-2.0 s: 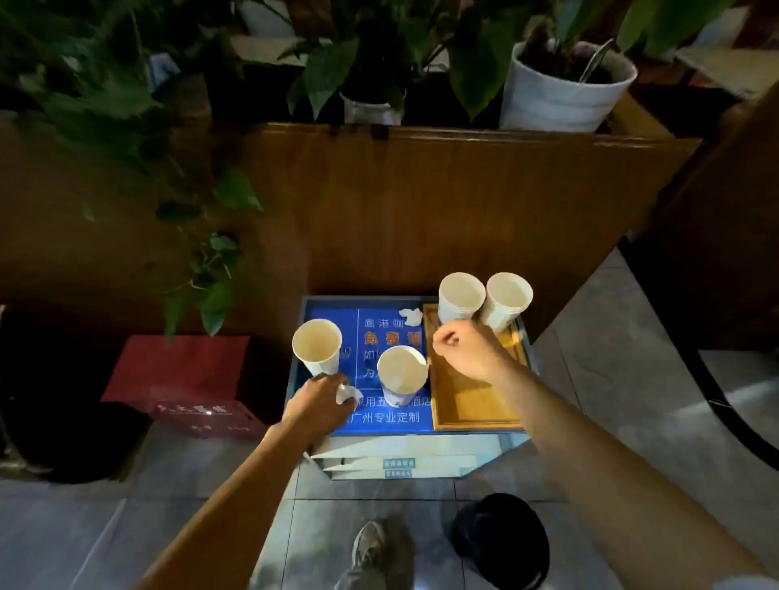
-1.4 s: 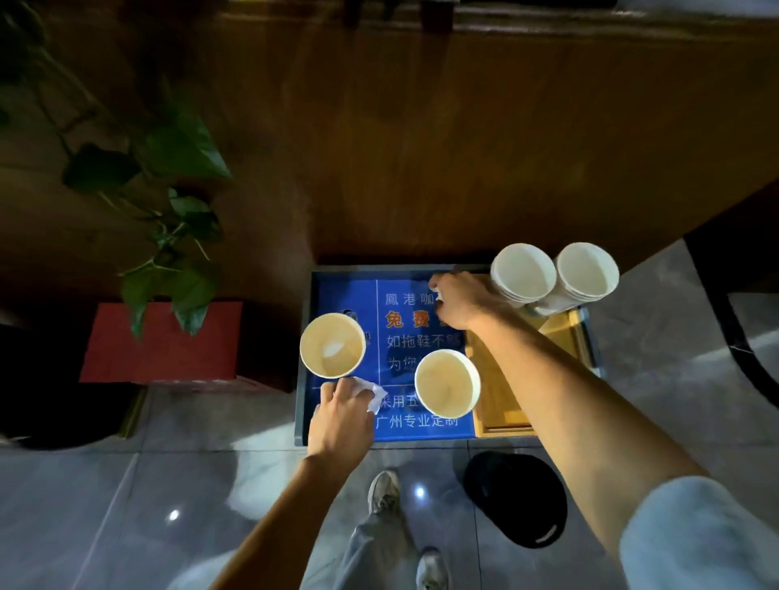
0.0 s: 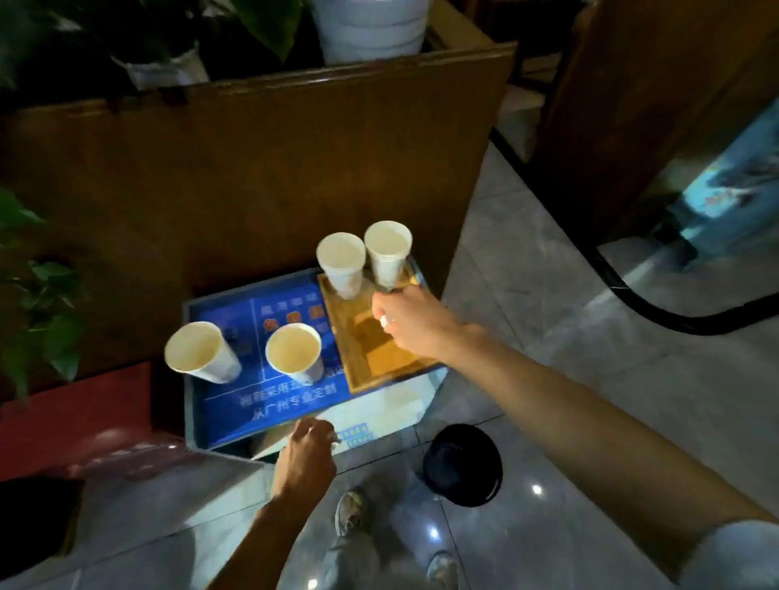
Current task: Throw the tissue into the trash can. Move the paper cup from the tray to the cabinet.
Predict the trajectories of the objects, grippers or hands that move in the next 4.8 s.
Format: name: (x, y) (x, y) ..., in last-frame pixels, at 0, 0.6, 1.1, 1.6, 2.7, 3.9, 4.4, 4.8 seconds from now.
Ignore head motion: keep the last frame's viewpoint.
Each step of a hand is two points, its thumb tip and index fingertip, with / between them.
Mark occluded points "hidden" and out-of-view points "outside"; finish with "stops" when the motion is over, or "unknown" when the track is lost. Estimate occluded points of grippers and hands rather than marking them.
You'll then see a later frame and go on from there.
crumpled white tissue: (333, 443) (483, 437) (458, 465) hidden hidden hidden hidden hidden
crumpled white tissue: (385, 321) (536, 442) (474, 477) hidden hidden hidden hidden hidden
left hand: (324, 449)/(336, 440) (480, 438)/(487, 432) (453, 464)/(460, 459) (441, 478)/(440, 476) (420, 554)/(414, 540) (324, 496)/(328, 472) (346, 289)/(341, 251) (369, 272)/(358, 220)
right hand: (391, 325)/(382, 319) (535, 451)/(525, 432) (473, 483)/(472, 473) (459, 486)/(458, 483) (498, 589)/(496, 579) (388, 518)/(393, 502) (387, 299)/(388, 270) (381, 267)/(376, 211)

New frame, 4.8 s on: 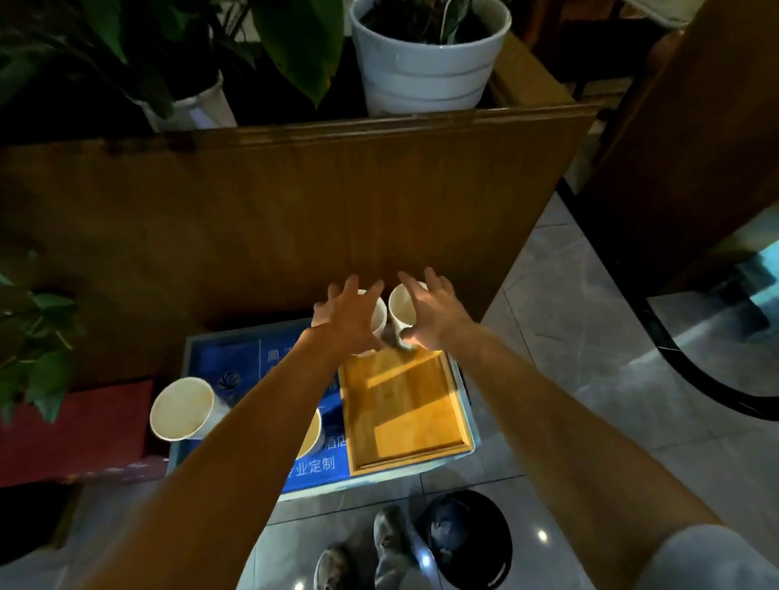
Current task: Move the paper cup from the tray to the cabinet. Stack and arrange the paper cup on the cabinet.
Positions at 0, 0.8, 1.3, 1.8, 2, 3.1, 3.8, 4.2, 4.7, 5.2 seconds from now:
white paper cup: (371, 317) (376, 321) (363, 321) (328, 332) (293, 340) (114, 410) (174, 432) (190, 446) (210, 464) (208, 468)
white paper cup: (404, 313) (403, 316) (408, 325) (390, 333) (369, 340) (267, 409) (274, 427) (278, 432) (273, 448) (269, 457)
white paper cup: (190, 411) (190, 411) (190, 411) (190, 411) (190, 411) (190, 411) (190, 411) (209, 467) (226, 474) (224, 484)
white paper cup: (312, 434) (312, 434) (312, 434) (312, 434) (312, 434) (312, 434) (312, 434) (293, 458) (289, 464) (284, 475)
left hand: (386, 349)/(381, 284) (374, 353)/(379, 297) (358, 348)/(366, 294) (323, 363)/(327, 302) (291, 382)/(286, 311) (116, 454)/(89, 383) (170, 470)/(167, 405) (187, 494)/(187, 423) (209, 515)/(208, 440) (188, 525)/(214, 444)
right hand: (401, 342)/(405, 274) (394, 347)/(399, 291) (405, 341)/(413, 293) (373, 358)/(400, 295) (344, 369)/(377, 306) (242, 454)/(254, 368) (247, 469)/(258, 394) (258, 472)/(264, 397) (243, 510)/(264, 426) (235, 481)/(236, 427)

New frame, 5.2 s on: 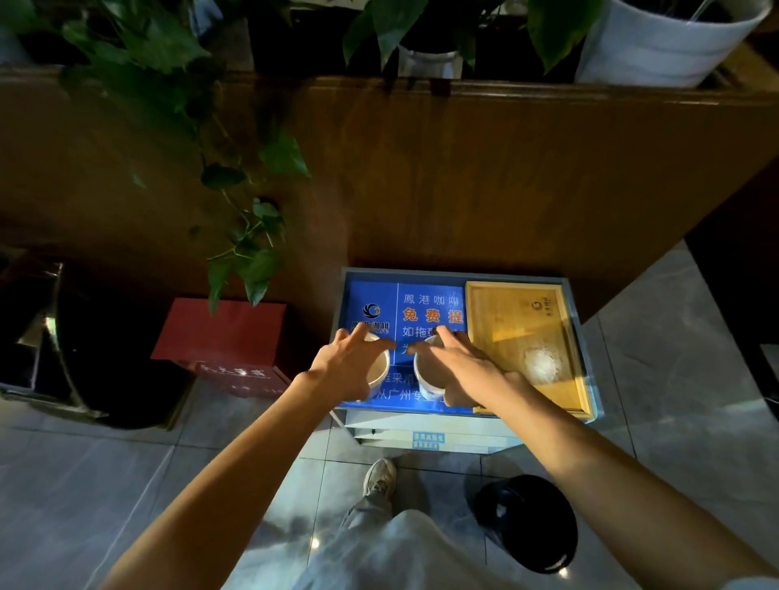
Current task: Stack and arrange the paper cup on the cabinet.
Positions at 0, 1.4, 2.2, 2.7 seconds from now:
white paper cup: (376, 364) (368, 259) stops
white paper cup: (432, 364) (400, 260) (394, 248) (394, 251)
white paper cup: (374, 384) hidden (366, 274) (366, 278)
white paper cup: (431, 387) hidden (399, 283) (399, 286)
left hand: (368, 398)/(392, 342) (368, 287)/(373, 244) (363, 269)/(376, 227) (366, 265)/(374, 234)
right hand: (416, 370)/(413, 332) (386, 286)/(402, 244) (382, 266)/(393, 223) (388, 267)/(393, 237)

